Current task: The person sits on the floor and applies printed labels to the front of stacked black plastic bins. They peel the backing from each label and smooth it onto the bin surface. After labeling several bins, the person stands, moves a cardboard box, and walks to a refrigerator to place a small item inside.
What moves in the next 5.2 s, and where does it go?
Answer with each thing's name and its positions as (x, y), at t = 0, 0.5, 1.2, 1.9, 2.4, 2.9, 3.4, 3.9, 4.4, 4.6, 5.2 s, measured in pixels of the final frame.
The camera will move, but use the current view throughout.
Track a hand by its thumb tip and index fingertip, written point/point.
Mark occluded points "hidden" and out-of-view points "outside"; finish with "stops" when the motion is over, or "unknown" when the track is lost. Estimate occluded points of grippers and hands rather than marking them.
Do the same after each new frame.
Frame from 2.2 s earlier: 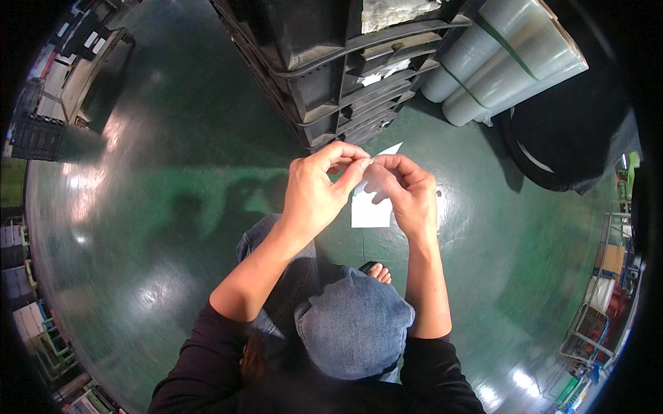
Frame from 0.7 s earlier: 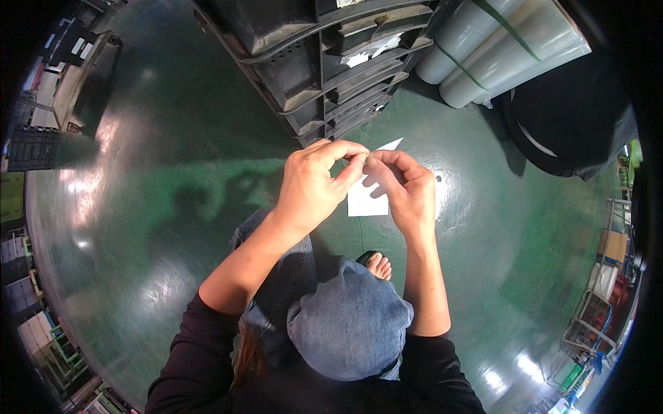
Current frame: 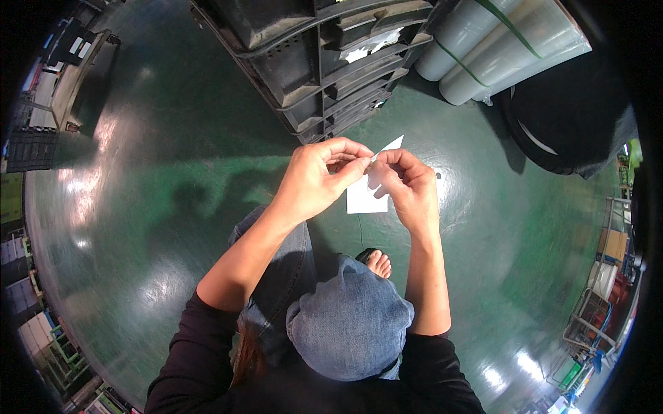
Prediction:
white printed label: (381, 158) (381, 164) (365, 155) (440, 98) (607, 110) (455, 51) (427, 102) hidden hidden hidden hidden
white label backing sheet: hidden hidden (403, 197) (429, 198) stops
left hand: (365, 164)/(367, 156) (362, 168)/(365, 163) (342, 146)/(344, 149) (440, 148)/(446, 128) (346, 98)/(192, 33) (293, 94)/(222, 48) (223, 142)/(197, 96) unknown
right hand: (377, 165)/(373, 165) (375, 173)/(371, 173) (414, 212)/(411, 214) (460, 126)/(452, 135) (589, 126)/(574, 77) (460, 50)/(441, 31) (467, 98)/(457, 92) unknown

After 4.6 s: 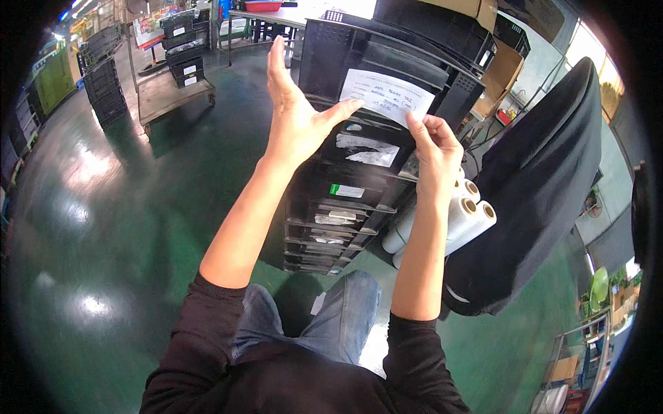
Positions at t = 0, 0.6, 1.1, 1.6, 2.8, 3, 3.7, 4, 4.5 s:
left hand: (359, 106)/(277, 39) (365, 88)/(289, 29) (361, 85)/(289, 28) (361, 84)/(291, 28) (362, 74)/(301, 19) (371, 76)/(300, 13) (349, 81)/outside (309, 130)/(277, 90) (314, 303)/(318, 291)
right hand: (409, 115)/(412, 119) (413, 110)/(416, 117) (410, 108)/(414, 113) (408, 106)/(415, 115) (397, 94)/(497, 115) (398, 81)/(490, 101) (418, 107)/(489, 81) (442, 152)/(502, 136) (357, 355)/(361, 349)

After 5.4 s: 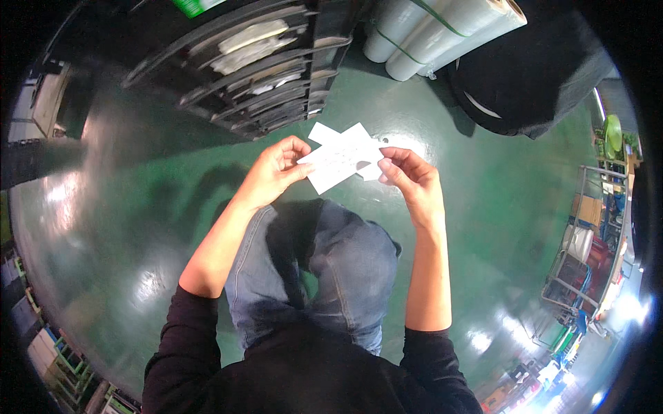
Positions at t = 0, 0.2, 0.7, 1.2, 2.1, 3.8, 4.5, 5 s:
white printed label: (340, 158) (324, 178) (302, 162) (297, 186) (298, 176) (313, 164) (288, 175) (310, 155)
left hand: (313, 165)/(311, 156) (289, 188)/(285, 176) (254, 168)/(248, 145) (272, 202)/(274, 181) (273, 182)/(278, 169) (272, 186)/(270, 175) (247, 206)/(256, 192) (271, 158)/(281, 155)
right hand: (382, 161)/(381, 154) (363, 192)/(364, 191) (349, 195)/(351, 191) (294, 198)/(290, 189) (297, 185)/(291, 175) (293, 187)/(294, 175) (268, 208)/(273, 201) (335, 189)/(343, 183)

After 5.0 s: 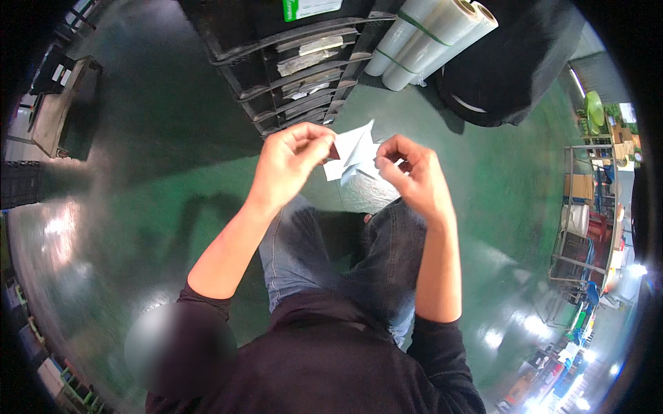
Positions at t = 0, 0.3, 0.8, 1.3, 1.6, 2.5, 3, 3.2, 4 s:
white printed label: (351, 143) (329, 136) (307, 140) (284, 92) (320, 70) outside outside outside outside
white label backing sheet: (366, 158) (386, 152) (390, 155) hidden hidden hidden hidden hidden hidden
left hand: (329, 139)/(335, 139) (314, 124)/(318, 125) (313, 128)/(315, 126) (333, 141)/(326, 133) (275, 112)/(225, 86) outside stops
right hand: (379, 163)/(382, 161) (405, 161)/(404, 160) (400, 142)/(398, 140) (342, 105)/(342, 106) (379, 81)/(380, 74) outside outside outside outside

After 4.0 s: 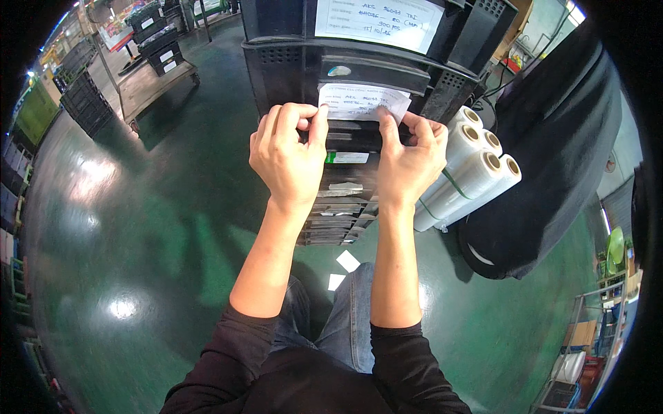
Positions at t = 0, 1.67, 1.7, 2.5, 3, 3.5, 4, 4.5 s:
white printed label: (364, 103) hidden hidden (363, 131) stops
white printed label: (348, 261) (348, 261) (348, 261) (343, 266) (345, 259) (325, 248) (325, 263) (335, 263)
left hand: (323, 111)/(314, 117) (302, 127)/(234, 68) (308, 150)/(242, 100) (335, 268)/(327, 260) (340, 262)/(340, 257) (299, 266)/(284, 250) (312, 275)/(312, 265) (322, 270)/(325, 261)
right hand: (380, 116)/(399, 119) (409, 131)/(494, 98) (413, 146)/(496, 114) (395, 298)/(401, 283) (388, 282)/(391, 271) (348, 268)/(348, 268) (325, 276)/(318, 274) (336, 275)/(329, 270)

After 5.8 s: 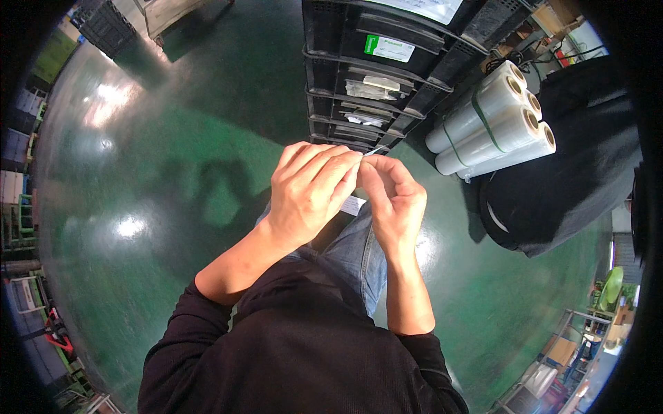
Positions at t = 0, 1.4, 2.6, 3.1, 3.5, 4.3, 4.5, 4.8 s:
white label backing sheet: hidden hidden hidden hidden hidden hidden (358, 185) (395, 176)
left hand: (351, 166)/(357, 155) (351, 164)/(355, 153) (350, 167)/(353, 155) (350, 169)/(352, 157) (349, 174)/(352, 161) (352, 171)/(356, 160) (351, 160)/(355, 155) (333, 137)/(338, 138)
right hand: (364, 167)/(364, 161) (366, 166)/(364, 160) (364, 167)/(363, 162) (362, 171)/(364, 167) (361, 173)/(362, 169) (364, 174)/(365, 170) (382, 179)/(382, 175) (414, 193)/(412, 193)

